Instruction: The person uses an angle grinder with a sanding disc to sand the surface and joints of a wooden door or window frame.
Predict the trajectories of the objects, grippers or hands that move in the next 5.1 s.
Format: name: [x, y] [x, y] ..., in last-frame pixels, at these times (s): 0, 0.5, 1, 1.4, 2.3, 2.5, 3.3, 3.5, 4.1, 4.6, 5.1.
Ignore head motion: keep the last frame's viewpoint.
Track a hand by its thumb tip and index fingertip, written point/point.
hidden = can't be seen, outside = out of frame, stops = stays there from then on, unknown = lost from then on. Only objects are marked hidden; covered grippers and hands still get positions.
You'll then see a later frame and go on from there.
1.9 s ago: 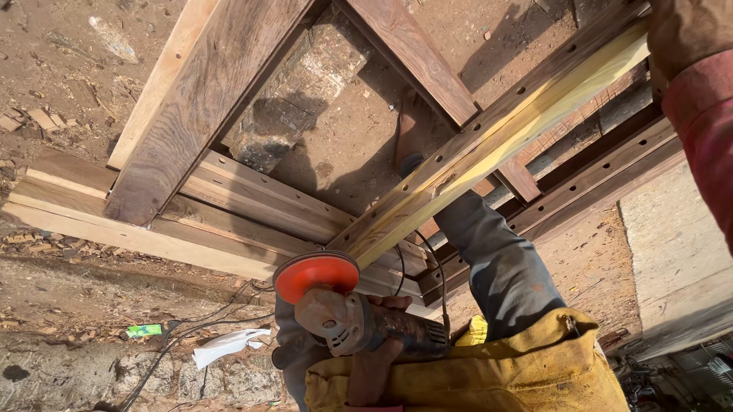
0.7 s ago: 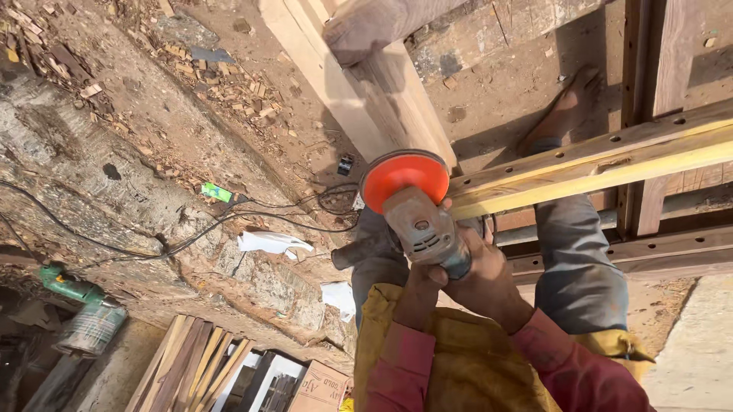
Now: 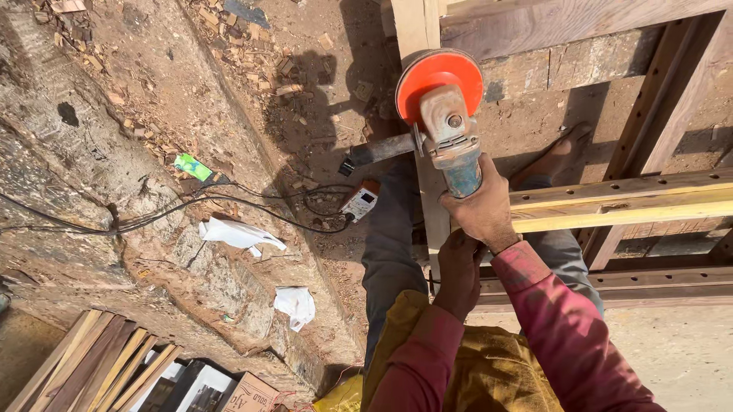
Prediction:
angle grinder with orange sanding disc: [449, 128] [482, 122] [515, 103] [510, 82] [510, 160] [519, 121] [522, 203] [568, 168] [689, 187] [542, 153] [536, 87]
left hand: [476, 231]/[482, 229] [426, 177]/[396, 164] [465, 140]/[446, 121] [463, 127]/[441, 110] [473, 190]/[455, 173] [478, 160]/[459, 142] [495, 229]/[481, 213] [499, 193]/[485, 173] [476, 127]/[468, 81] [465, 180]/[452, 157] [485, 131]/[458, 119]
right hand: [446, 193]/[467, 166] [485, 190]/[503, 157] [516, 166]/[536, 135] [515, 155]/[536, 123] [526, 211]/[544, 181] [536, 185]/[554, 155] [548, 241]/[566, 211] [573, 224]/[593, 200] [634, 237]/[649, 227] [553, 203]/[575, 170] [552, 133]/[568, 116]

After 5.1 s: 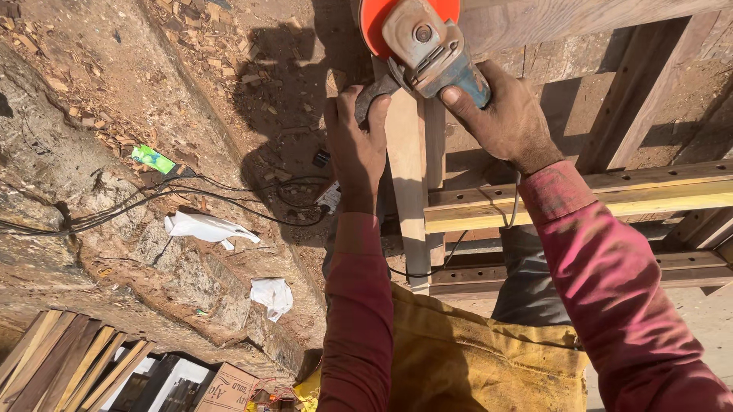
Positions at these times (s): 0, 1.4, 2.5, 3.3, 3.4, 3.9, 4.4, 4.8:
angle grinder with orange sanding disc: [424, 48] [413, 180] [487, 90] [643, 73] [631, 74] [491, 70] [453, 148] [446, 154]
left hand: [382, 101]/[356, 92] [396, 214]/[381, 205] [457, 140]/[431, 134] [588, 113]/[554, 98] [576, 113]/[545, 98] [452, 114]/[431, 110] [426, 190]/[413, 183] [425, 189]/[409, 182]
right hand: [438, 97]/[464, 78] [435, 217]/[456, 186] [508, 134]/[533, 126] [652, 113]/[639, 103] [638, 113]/[629, 105] [509, 115]/[530, 110] [478, 188]/[499, 163] [472, 191]/[492, 166]

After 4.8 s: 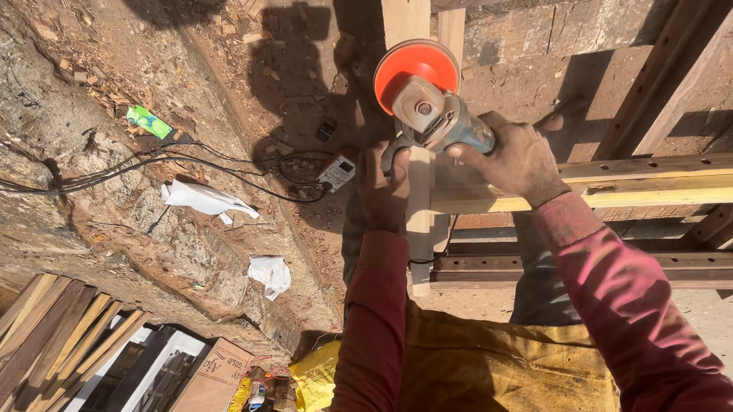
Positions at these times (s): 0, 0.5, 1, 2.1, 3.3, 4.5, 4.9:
angle grinder with orange sanding disc: [428, 112] [401, 2] [412, 115] [375, 97] [393, 164] [412, 211] [399, 159]
left hand: [403, 149]/[388, 142] [379, 48]/[343, 45] [397, 147]/[370, 134] [361, 132]/[331, 121] [380, 195]/[359, 185] [396, 236]/[381, 228] [388, 195]/[364, 184]
right hand: [452, 153]/[478, 128] [415, 43]/[442, 37] [428, 154]/[454, 136] [386, 144]/[415, 140] [412, 203]/[440, 175] [425, 250]/[450, 214] [419, 205]/[448, 183]

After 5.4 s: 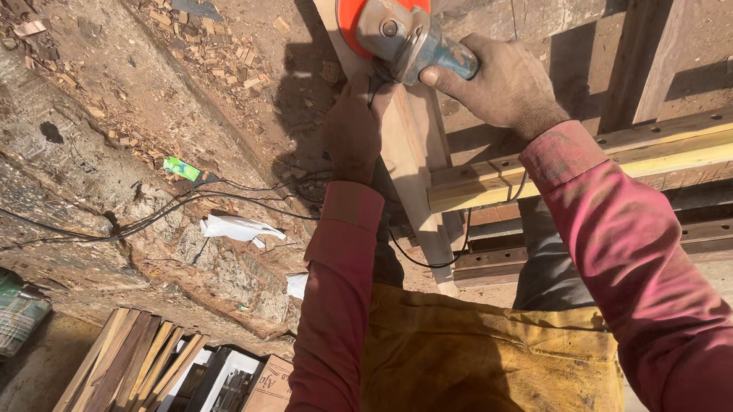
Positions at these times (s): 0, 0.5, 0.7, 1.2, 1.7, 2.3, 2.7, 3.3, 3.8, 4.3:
angle grinder with orange sanding disc: [399, 39] [488, 30] [542, 30] outside [510, 51] [440, 40] outside outside outside outside
left hand: [391, 87]/[368, 78] [469, 82]/[437, 58] [521, 75]/[484, 70] [710, 32]/[675, 0] [489, 95]/[464, 82] [423, 91]/[398, 86] [505, 39]/[485, 18] outside outside outside
right hand: [422, 82]/[461, 61] [510, 81]/[538, 65] [562, 75]/[583, 67] outside [538, 94]/[563, 69] [467, 87]/[497, 63] [582, 33]/[602, 15] outside outside outside

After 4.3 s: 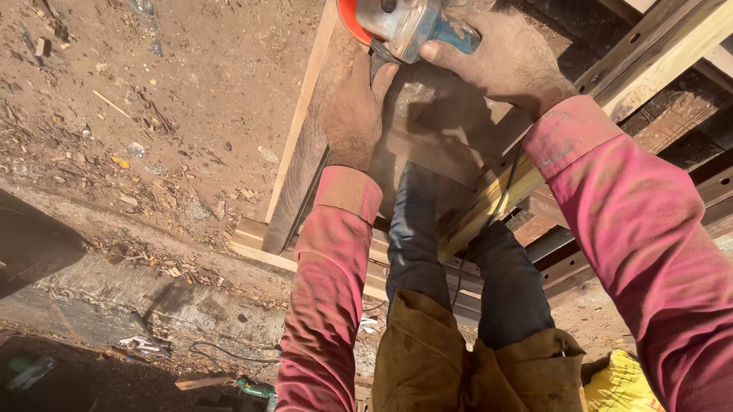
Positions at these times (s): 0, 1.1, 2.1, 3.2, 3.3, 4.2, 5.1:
angle grinder with orange sanding disc: [401, 19] outside [476, 92] [554, 55] [556, 42] outside [498, 99]
left hand: [396, 70]/[370, 66] outside [469, 129]/[449, 123] [538, 103]/[514, 97] [537, 98]/[518, 86] [647, 15]/[600, 18] [497, 128]/[471, 124]

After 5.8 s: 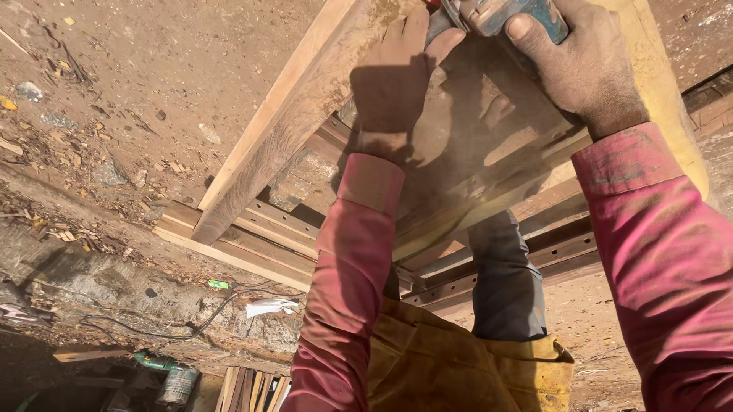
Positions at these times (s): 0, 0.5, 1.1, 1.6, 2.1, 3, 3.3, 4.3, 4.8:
angle grinder with orange sanding disc: [490, 11] [572, 8] outside [583, 33] [595, 75] outside outside [681, 131] [662, 162]
left hand: [458, 36]/[422, 6] [511, 6]/outside outside [539, 68]/[521, 44] [553, 92]/[532, 63] [361, 22]/outside outside [627, 157]/[600, 112] [626, 186]/[606, 161]
right hand: [511, 28]/[529, 4] [576, 9]/[583, 33] outside [586, 80]/[576, 97] [587, 117]/[569, 123] [411, 30]/[431, 27] outside [685, 175]/[674, 172] [666, 204]/[659, 188]

